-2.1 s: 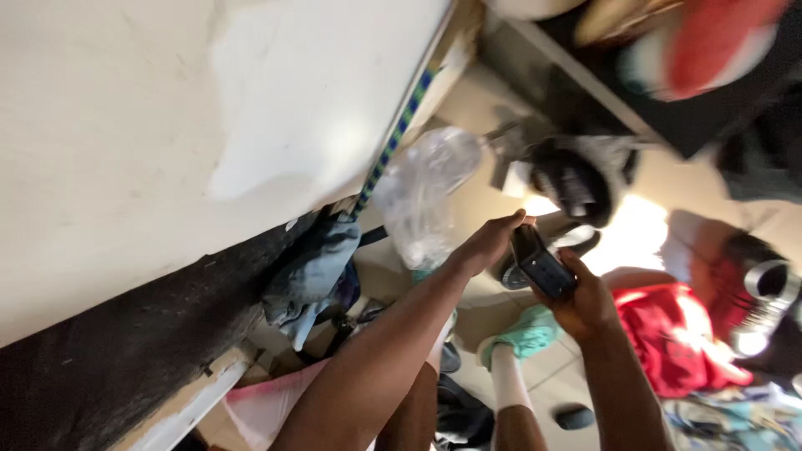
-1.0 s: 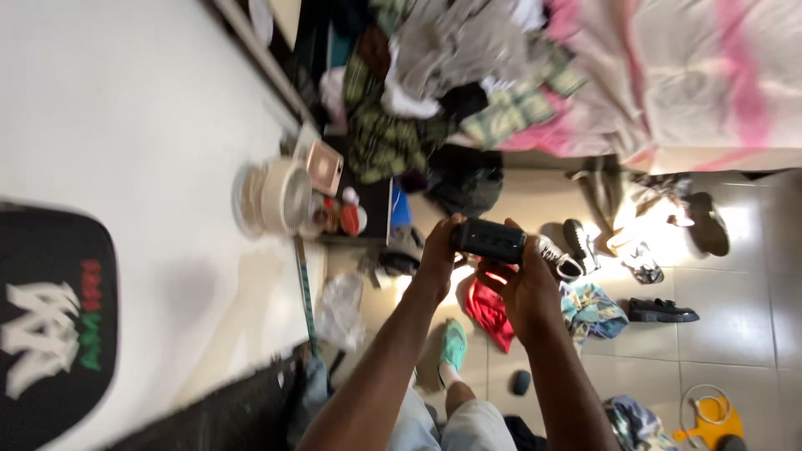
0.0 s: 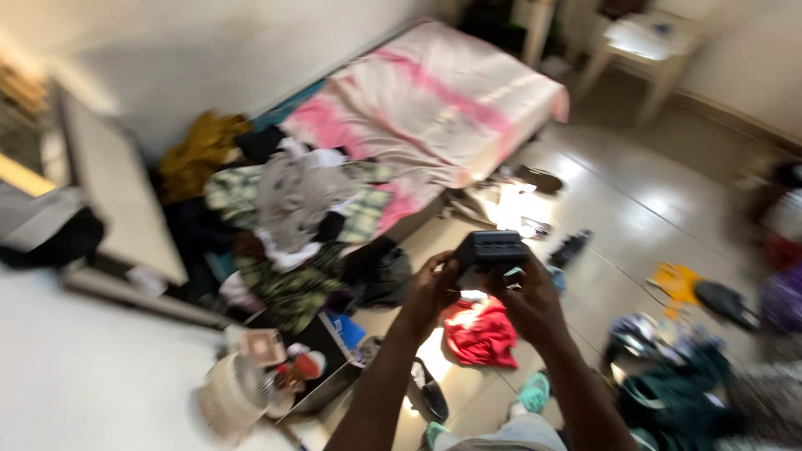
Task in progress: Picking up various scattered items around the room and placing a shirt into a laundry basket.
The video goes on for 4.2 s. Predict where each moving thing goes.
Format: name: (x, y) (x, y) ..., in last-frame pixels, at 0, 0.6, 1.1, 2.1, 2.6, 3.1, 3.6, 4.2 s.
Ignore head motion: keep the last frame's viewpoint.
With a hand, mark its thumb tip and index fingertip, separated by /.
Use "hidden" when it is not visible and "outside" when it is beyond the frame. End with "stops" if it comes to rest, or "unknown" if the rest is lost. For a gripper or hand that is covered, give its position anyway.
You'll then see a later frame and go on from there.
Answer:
black power bank: (493, 254) (616, 232) (745, 199) (754, 100) (734, 42) (769, 6) outside outside
left hand: (453, 264)/(458, 256) (579, 244)/(576, 250) (702, 199)/(687, 230) (728, 103)/(719, 126) (733, 38)/(722, 50) (767, 5)/(751, 17) outside outside
right hand: (485, 279)/(490, 257) (634, 221)/(630, 212) (782, 189)/(772, 181) (786, 88)/(785, 87) (745, 47)/(762, 30) (783, 6)/outside outside outside

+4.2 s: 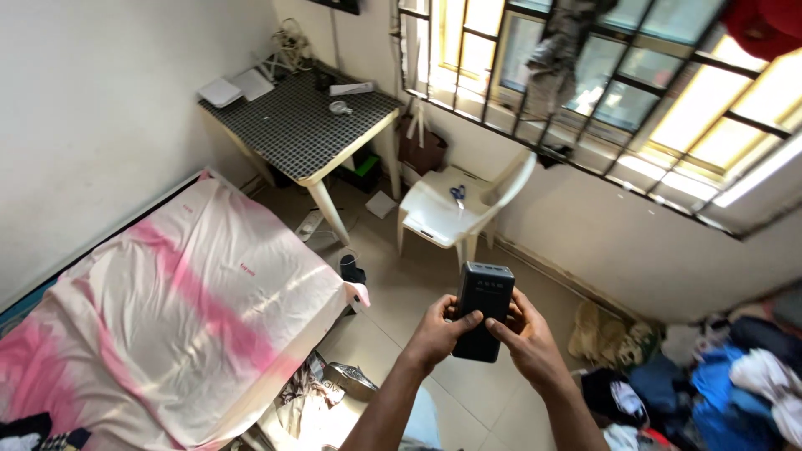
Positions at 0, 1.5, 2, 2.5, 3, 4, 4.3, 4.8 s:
black power bank: (482, 311) (374, 123) (373, 84) (353, 78) (313, 68) (300, 58) stops
left hand: (479, 313)/(471, 308) (374, 128)/(371, 133) (374, 86)/(372, 89) (353, 79)/(351, 84) (319, 76)/(311, 78) (305, 68)/(298, 64) (307, 66)/(296, 60) (309, 68)/(297, 67)
right hand: (486, 320)/(500, 285) (382, 125)/(379, 111) (382, 85)/(379, 75) (361, 78)/(358, 72) (321, 57)/(321, 63) (306, 45)/(310, 53) stops

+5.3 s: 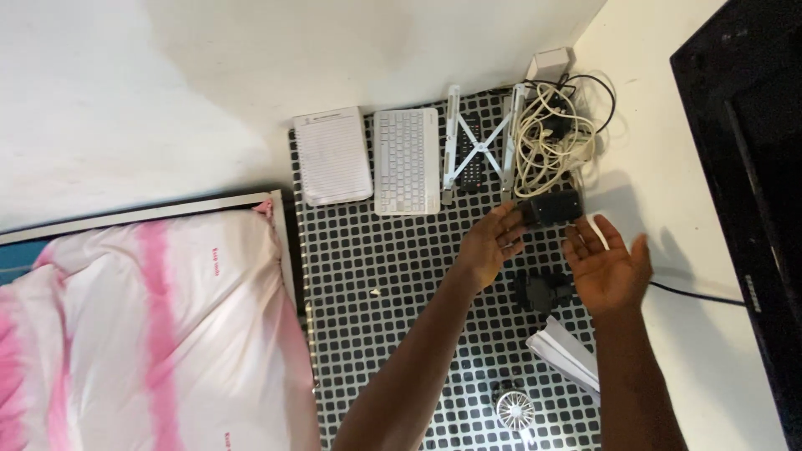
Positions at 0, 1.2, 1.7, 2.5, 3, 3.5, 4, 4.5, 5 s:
left hand: (494, 207)/(510, 205) outside outside outside outside outside outside outside outside
right hand: (644, 234)/(597, 220) outside outside outside outside outside outside outside outside

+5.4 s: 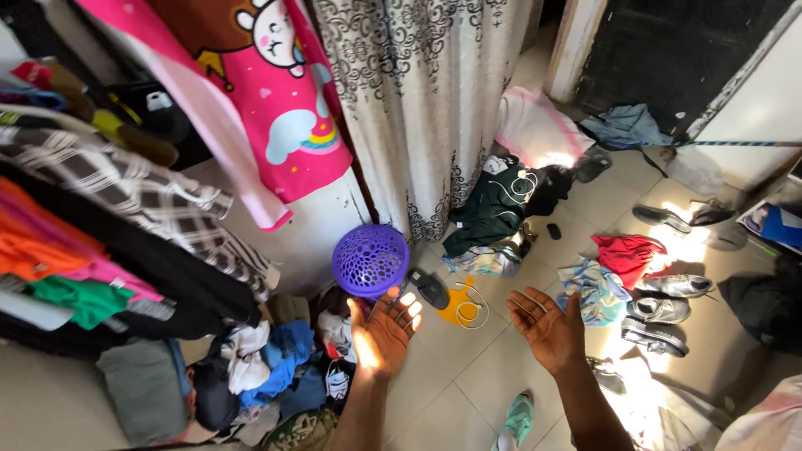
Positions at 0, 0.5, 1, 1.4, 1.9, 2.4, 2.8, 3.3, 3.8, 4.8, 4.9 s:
left hand: (349, 302)/(396, 292) (417, 244)/(459, 240) (477, 202)/(516, 204) (489, 161)/(526, 165) (492, 112)/(524, 117) (517, 95)/(549, 105) (583, 72)/(615, 82) (622, 54)/(651, 68) (627, 36)/(655, 47) (562, 17)/(580, 18) (555, 21)/(571, 20)
right hand: (578, 292)/(528, 291) (646, 244)/(591, 241) (716, 239)/(659, 232) (709, 208)/(656, 207) (698, 153)/(652, 153) (703, 148)/(660, 148) (755, 139)/(709, 139) (798, 117)/(745, 119) (779, 78)/(734, 83) (658, 6)/(636, 22) (639, 4)/(618, 23)

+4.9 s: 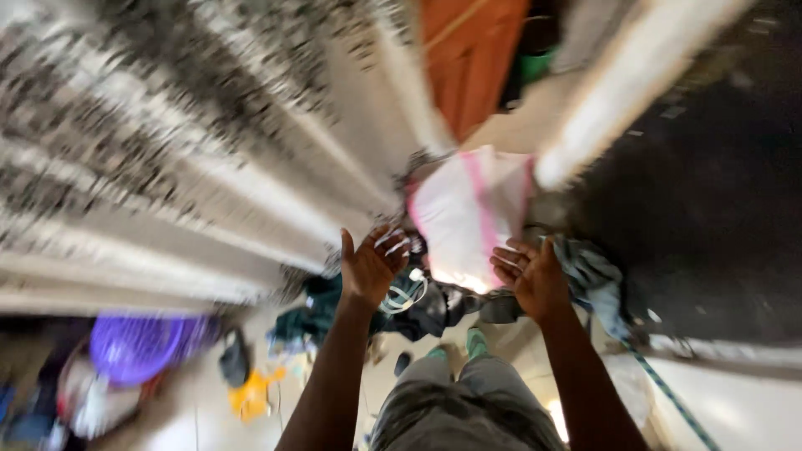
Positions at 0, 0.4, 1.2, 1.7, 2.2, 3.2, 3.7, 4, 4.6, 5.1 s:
left hand: (338, 230)/(389, 228) (317, 278)/(362, 256) outside/(255, 437) outside outside (353, 404)/(365, 383) (375, 386)/(389, 375) (386, 382)/(399, 377) (386, 377)/(404, 369) (386, 390)/(396, 376)
right hand: (550, 239)/(509, 244) (499, 214)/(466, 236) (361, 259)/(351, 290) (314, 295)/(311, 326) (308, 304)/(312, 333) (365, 315)/(375, 329) (384, 322)/(396, 329) (396, 323)/(407, 329) (391, 334)/(402, 342) (387, 334)/(396, 346)

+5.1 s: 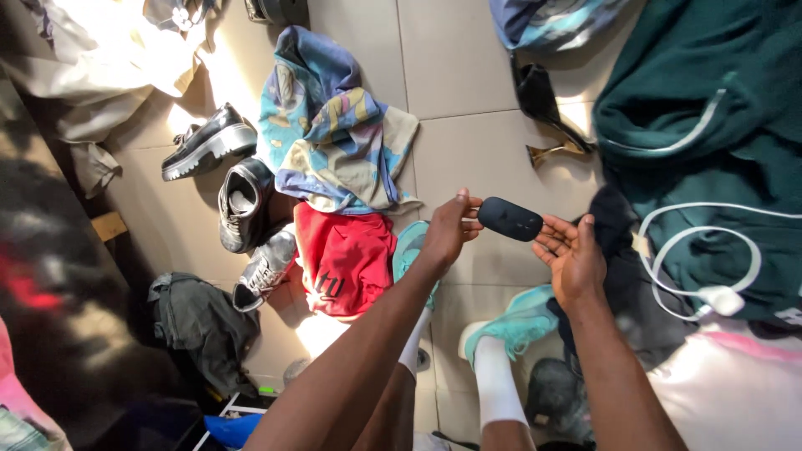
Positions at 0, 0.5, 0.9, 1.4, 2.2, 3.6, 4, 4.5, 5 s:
black wireless mouse: (510, 219) (614, 245) hidden hidden hidden hidden hidden hidden hidden
left hand: (460, 191)/(481, 204) (536, 241)/(548, 210) unknown
right hand: (592, 219)/(546, 219) outside/(716, 247) unknown

